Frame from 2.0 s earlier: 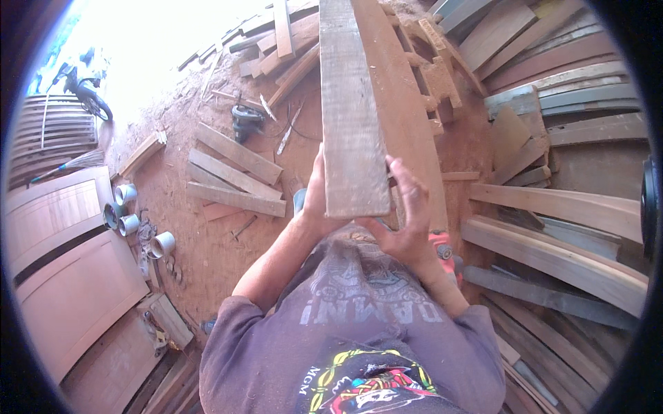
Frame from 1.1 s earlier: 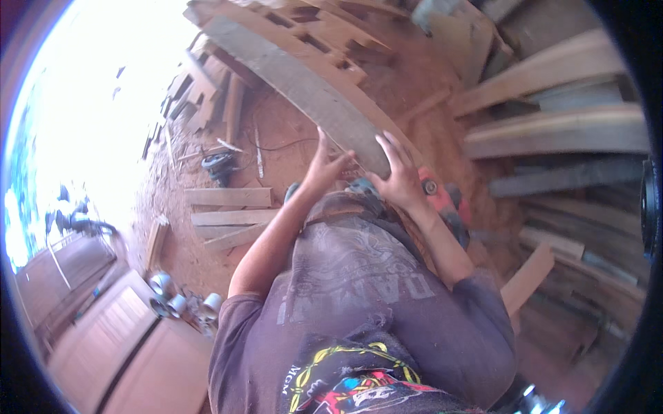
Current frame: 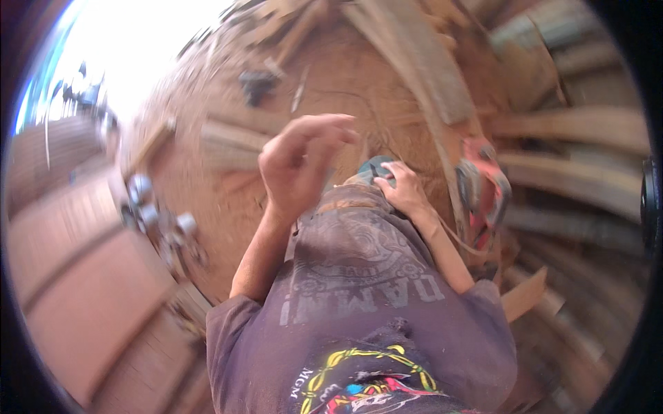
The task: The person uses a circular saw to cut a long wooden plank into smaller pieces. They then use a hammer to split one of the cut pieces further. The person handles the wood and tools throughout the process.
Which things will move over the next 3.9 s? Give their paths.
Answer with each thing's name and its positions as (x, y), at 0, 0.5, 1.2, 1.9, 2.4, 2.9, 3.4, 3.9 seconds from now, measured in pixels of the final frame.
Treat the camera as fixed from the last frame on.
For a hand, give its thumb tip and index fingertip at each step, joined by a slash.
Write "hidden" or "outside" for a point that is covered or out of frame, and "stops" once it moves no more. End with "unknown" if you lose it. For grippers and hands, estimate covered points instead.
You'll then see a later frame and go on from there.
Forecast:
left hand: (332, 134)/(338, 120) outside (148, 344)/(126, 337) (311, 274)/(313, 271) (254, 278)/(258, 273) (259, 270)/(263, 265) (274, 265)/(276, 259) (272, 286)/(274, 278)
right hand: (377, 179)/(382, 164) (306, 212)/(301, 198) (318, 161)/(320, 152) (352, 192)/(358, 190) (343, 245)/(347, 235) (351, 296)/(351, 297) (355, 306)/(352, 305) (362, 300)/(361, 300)

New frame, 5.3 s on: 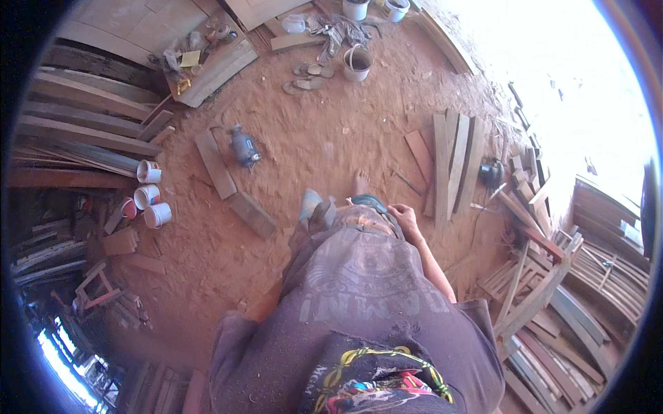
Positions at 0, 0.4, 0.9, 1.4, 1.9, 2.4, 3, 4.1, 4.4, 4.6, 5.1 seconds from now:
red-handled pincers: hidden hidden hidden hidden hidden hidden (213, 193) (215, 171) (204, 152) (204, 155) (210, 139)
left hand: (296, 229)/(298, 231) (314, 223)/(315, 224) (321, 232)/(322, 232) (276, 198)/(282, 200) (258, 209)/(265, 209) (247, 196)/(253, 197) (220, 191)/(224, 195) (220, 172)/(225, 171) (219, 144)/(227, 140) (216, 131)/(220, 135) (360, 201)/(357, 202)
right hand: (389, 206)/(389, 207) (417, 188)/(416, 191) (401, 153)/(401, 157) (347, 116)/(349, 119) (310, 108)/(313, 109) (274, 101)/(279, 101) (264, 114)/(262, 105) (196, 144)/(199, 143) (178, 158)/(196, 168) (192, 166)/(202, 170) (216, 150)/(210, 153)

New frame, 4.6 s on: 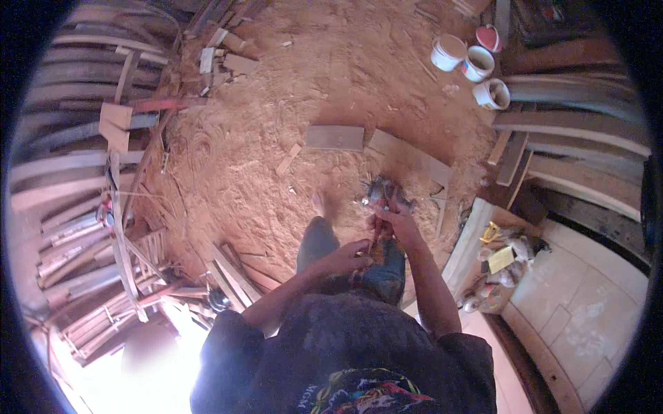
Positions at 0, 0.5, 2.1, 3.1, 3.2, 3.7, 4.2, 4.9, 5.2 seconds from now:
red-handled pincers: (379, 220) (404, 219) (140, 219) (118, 271) (119, 273) (121, 285) (122, 293) (124, 282) (121, 290)
left hand: (372, 260)/(377, 246) (251, 245)/(254, 241) (192, 263)/(195, 260) (178, 291)/(181, 290) (176, 293)/(179, 291) (141, 302)/(143, 302) (133, 295)/(134, 297) stops
right hand: (382, 205)/(378, 198) (388, 213)/(399, 200) (142, 222)/(148, 216) (116, 266)/(114, 270) (117, 268)/(115, 271) (116, 282)/(119, 286) (120, 292)/(120, 292) (116, 277)/(118, 281) (115, 288)/(117, 290)

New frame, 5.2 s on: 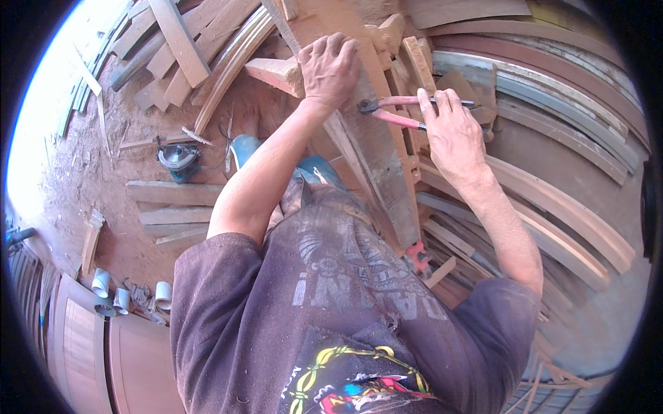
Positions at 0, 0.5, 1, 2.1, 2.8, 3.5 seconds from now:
red-handled pincers: (403, 111) (404, 111) (392, 133) (394, 128) (379, 146) (389, 129)
right hand: (433, 121)/(428, 91) (435, 108)/(436, 104) (416, 142)/(417, 134) (419, 142)/(421, 127) (390, 164)/(392, 151) (409, 138)/(415, 134)

